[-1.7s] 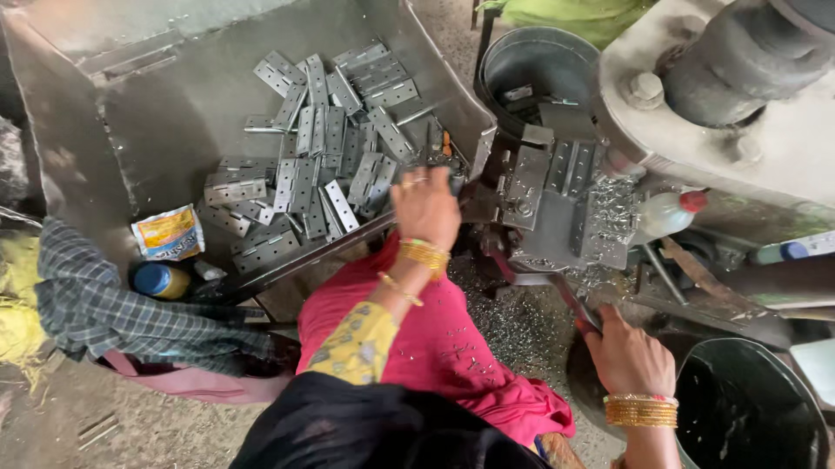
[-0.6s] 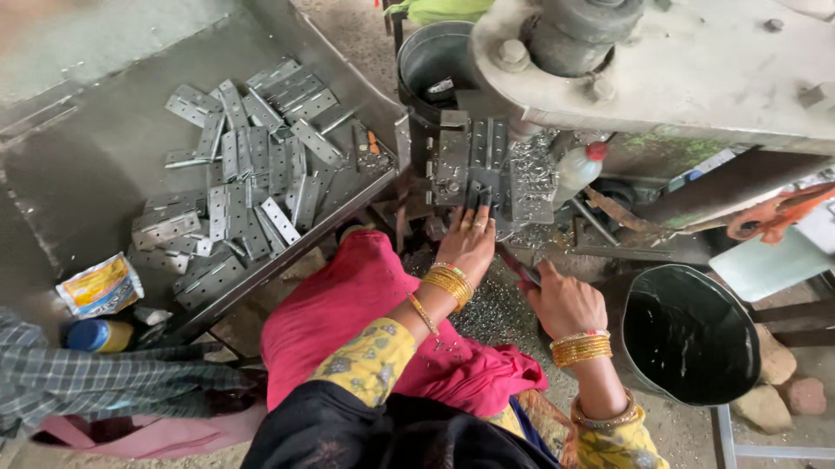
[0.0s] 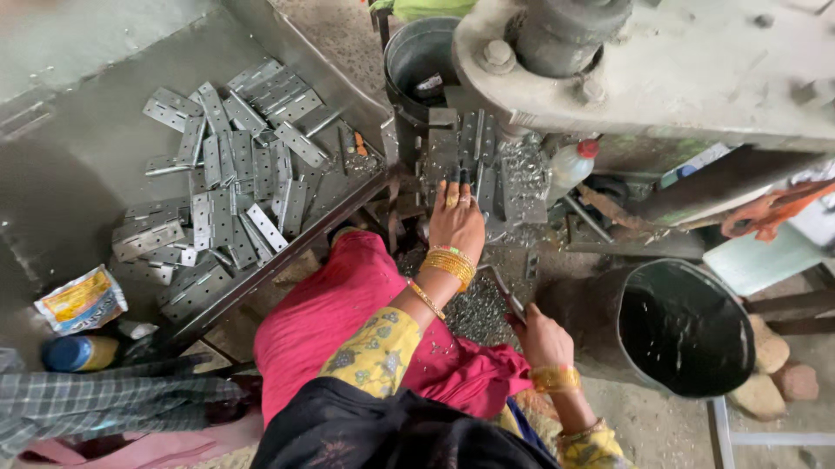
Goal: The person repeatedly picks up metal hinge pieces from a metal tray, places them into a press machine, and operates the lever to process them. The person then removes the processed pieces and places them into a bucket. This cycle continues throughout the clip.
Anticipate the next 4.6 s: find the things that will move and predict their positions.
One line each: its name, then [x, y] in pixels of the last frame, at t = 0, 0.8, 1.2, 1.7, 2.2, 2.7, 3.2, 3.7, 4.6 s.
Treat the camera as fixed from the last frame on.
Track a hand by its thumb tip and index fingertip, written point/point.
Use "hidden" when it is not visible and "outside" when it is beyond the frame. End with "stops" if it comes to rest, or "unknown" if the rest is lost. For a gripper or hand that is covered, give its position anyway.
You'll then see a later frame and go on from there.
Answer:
steel hinge: [478, 137] [467, 121] hidden hidden hidden hidden hidden hidden hidden
steel hinge: [479, 185] [471, 169] [475, 155] [469, 140] hidden hidden hidden hidden hidden
steel hinge: hidden hidden hidden hidden [479, 183] [472, 176] [477, 180] [476, 160] [480, 138]
left hand: [472, 211]/[463, 196] [467, 197]/[461, 181] [461, 185]/[462, 172] [463, 192]/[460, 174] [487, 217]/[483, 209] [466, 209]/[463, 200] [469, 207]/[468, 202] [464, 196]/[464, 191] [471, 181]/[468, 174]
right hand: [510, 318]/[527, 316] [495, 311]/[507, 313] [496, 314]/[502, 315] [504, 318]/[518, 322] [524, 300]/[522, 299] [525, 286]/[533, 302] [511, 302]/[521, 317] [511, 310]/[514, 312] [523, 306]/[532, 304]

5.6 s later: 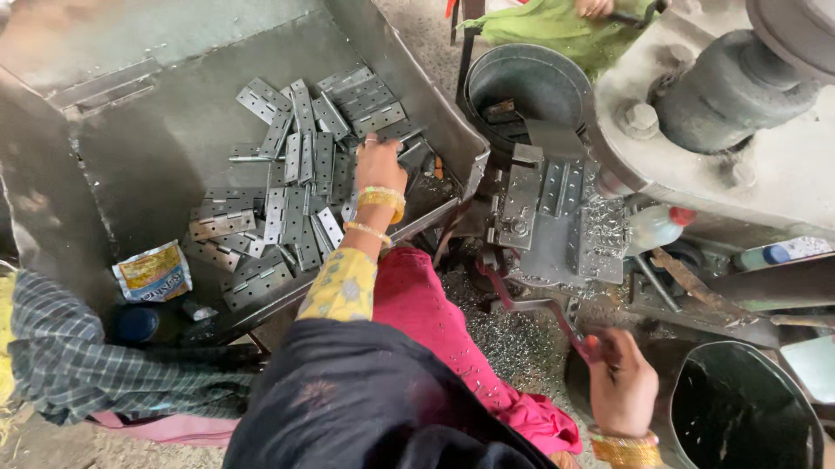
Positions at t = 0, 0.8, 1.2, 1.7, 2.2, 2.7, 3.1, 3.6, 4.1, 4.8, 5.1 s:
bent metal press lever with red handle: [553, 309] [565, 316] [552, 316] [543, 323] [544, 324] [551, 317] [555, 330] [556, 323] [550, 323] [539, 322] [536, 327]
steel hinge: [561, 189] [561, 189] [561, 189] [563, 167] hidden hidden hidden hidden hidden hidden hidden
steel hinge: [380, 146] [547, 236] [549, 222] [553, 212] [564, 188] [573, 172] hidden hidden hidden hidden hidden
steel hinge: hidden [563, 265] hidden hidden hidden hidden [557, 263] [552, 256] [559, 240] [553, 231] [559, 219]
left hand: [395, 166]/[399, 143] [538, 249]/[539, 219] [539, 254]/[533, 251] [538, 248]/[535, 245] [549, 226]/[547, 206] [545, 223]/[547, 214] [557, 275]/[562, 264] [531, 280]/[530, 270] [541, 269]/[534, 260] [538, 265]/[530, 261] [541, 246]/[538, 233]
right hand: [592, 343]/[598, 332] [587, 319]/[618, 279] [567, 363]/[582, 360] [553, 369]/[566, 371] [548, 363]/[556, 365] [552, 366]/[562, 366] [581, 359]/[586, 350] [578, 351]/[588, 362] [565, 364]/[574, 365] [544, 364]/[546, 363] [541, 361]/[554, 371]

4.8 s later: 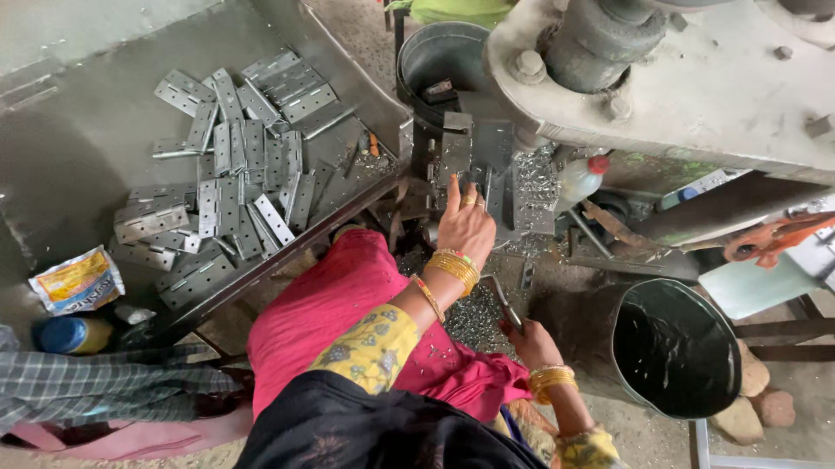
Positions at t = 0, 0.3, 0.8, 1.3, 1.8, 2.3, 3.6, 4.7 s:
bent metal press lever with red handle: [497, 287] [495, 292] [502, 289] [500, 283] [506, 277] [508, 269] [503, 290] [501, 291]
steel hinge: [488, 190] [492, 178] [496, 167] [495, 153] [492, 152] [492, 152] [492, 152] hidden
steel hinge: hidden hidden hidden hidden hidden [346, 131] [493, 196] [498, 154]
left hand: [482, 227]/[476, 225] [483, 208]/[480, 198] [481, 206]/[480, 194] [480, 201]/[484, 193] [356, 157]/[350, 148] [338, 147]/[336, 135] [483, 225]/[478, 218] [482, 187]/[483, 176]
right hand: [506, 326]/[510, 326] [503, 323]/[517, 332] [511, 323]/[523, 332] [514, 325]/[524, 331] [580, 312]/[582, 306] [554, 295]/[563, 284] [519, 330]/[534, 333] [501, 330]/[516, 338]

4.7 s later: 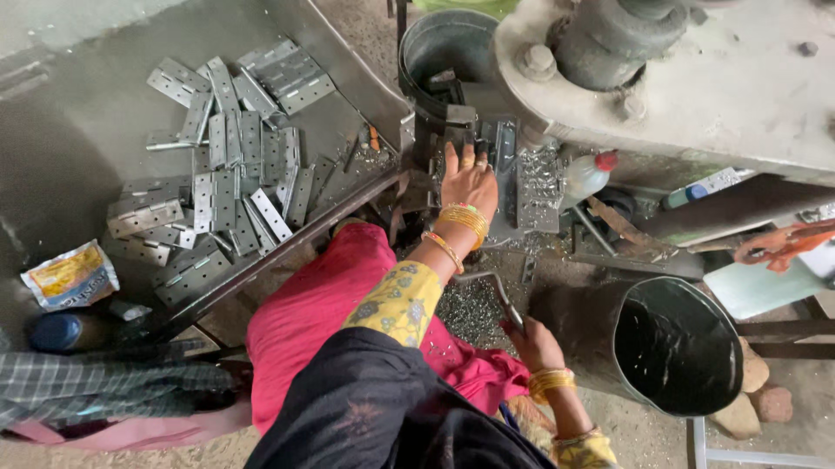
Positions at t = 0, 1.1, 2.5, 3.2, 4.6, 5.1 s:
steel hinge: hidden [494, 196] [494, 172] [497, 154] [491, 142] [491, 142]
steel hinge: hidden hidden hidden hidden [477, 212] [487, 185]
left hand: [482, 180]/[482, 168] [478, 229]/[479, 222] [483, 213]/[479, 209] [480, 202]/[481, 191] [497, 241]/[498, 232] [483, 212]/[480, 194]
right hand: [498, 324]/[513, 332] [526, 302]/[534, 293] [514, 315]/[523, 329] [511, 318]/[520, 325] [545, 288]/[554, 288] [533, 304]/[541, 297]

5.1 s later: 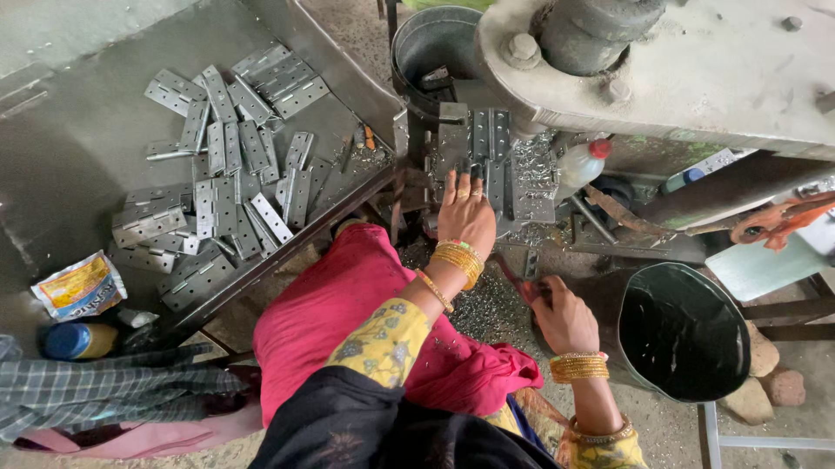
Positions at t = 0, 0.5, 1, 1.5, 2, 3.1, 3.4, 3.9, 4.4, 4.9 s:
steel hinge: [491, 134] [493, 113] [496, 115] hidden hidden hidden hidden hidden hidden hidden
steel hinge: [487, 182] [495, 162] [499, 165] [491, 148] [494, 139] hidden hidden hidden hidden hidden
steel hinge: hidden hidden hidden hidden hidden [490, 183] [495, 184] [495, 159] [497, 137] [493, 143]
left hand: [484, 209]/[480, 192] [488, 193]/[483, 179] [484, 198]/[483, 190] [481, 188]/[481, 180] [477, 184]/[479, 169] [485, 218]/[481, 213] [485, 212]/[484, 211] [483, 196]/[483, 190] [484, 198]/[482, 192] [364, 187]/[361, 178]
right hand: [538, 299]/[546, 291] [519, 314]/[526, 317] [514, 316]/[526, 321] [512, 321]/[517, 325] [531, 308]/[546, 297] [536, 301]/[542, 301] [522, 318]/[534, 324] [521, 318]/[531, 322] [526, 311]/[538, 317] [528, 319]/[539, 318]

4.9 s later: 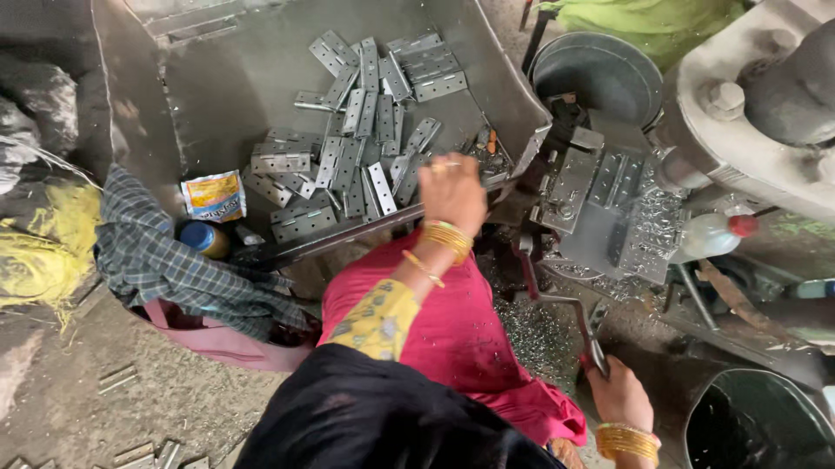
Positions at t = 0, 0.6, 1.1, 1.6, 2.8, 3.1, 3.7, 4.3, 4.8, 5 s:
steel hinge: hidden [439, 172] [596, 226] [598, 216] [610, 177] hidden hidden hidden hidden hidden
steel hinge: hidden hidden hidden hidden hidden [601, 217] [593, 236] [603, 214] [606, 198] [613, 198]
left hand: [471, 182]/[470, 173] [421, 174]/[423, 150] [588, 253]/[584, 236] [585, 243]/[584, 229] [594, 213]/[593, 200] [586, 256]/[587, 226] [580, 260]/[574, 251] [595, 244]/[584, 235] [586, 229]/[583, 221] [594, 229]/[595, 214]
right hand: [588, 364]/[598, 368] [587, 350]/[602, 358] [591, 353]/[600, 355] [569, 365]/[579, 370] [565, 355]/[578, 367] [626, 347]/[643, 344] [601, 353]/[618, 341] [605, 346]/[619, 340] [591, 351]/[598, 365] [570, 350]/[577, 359]

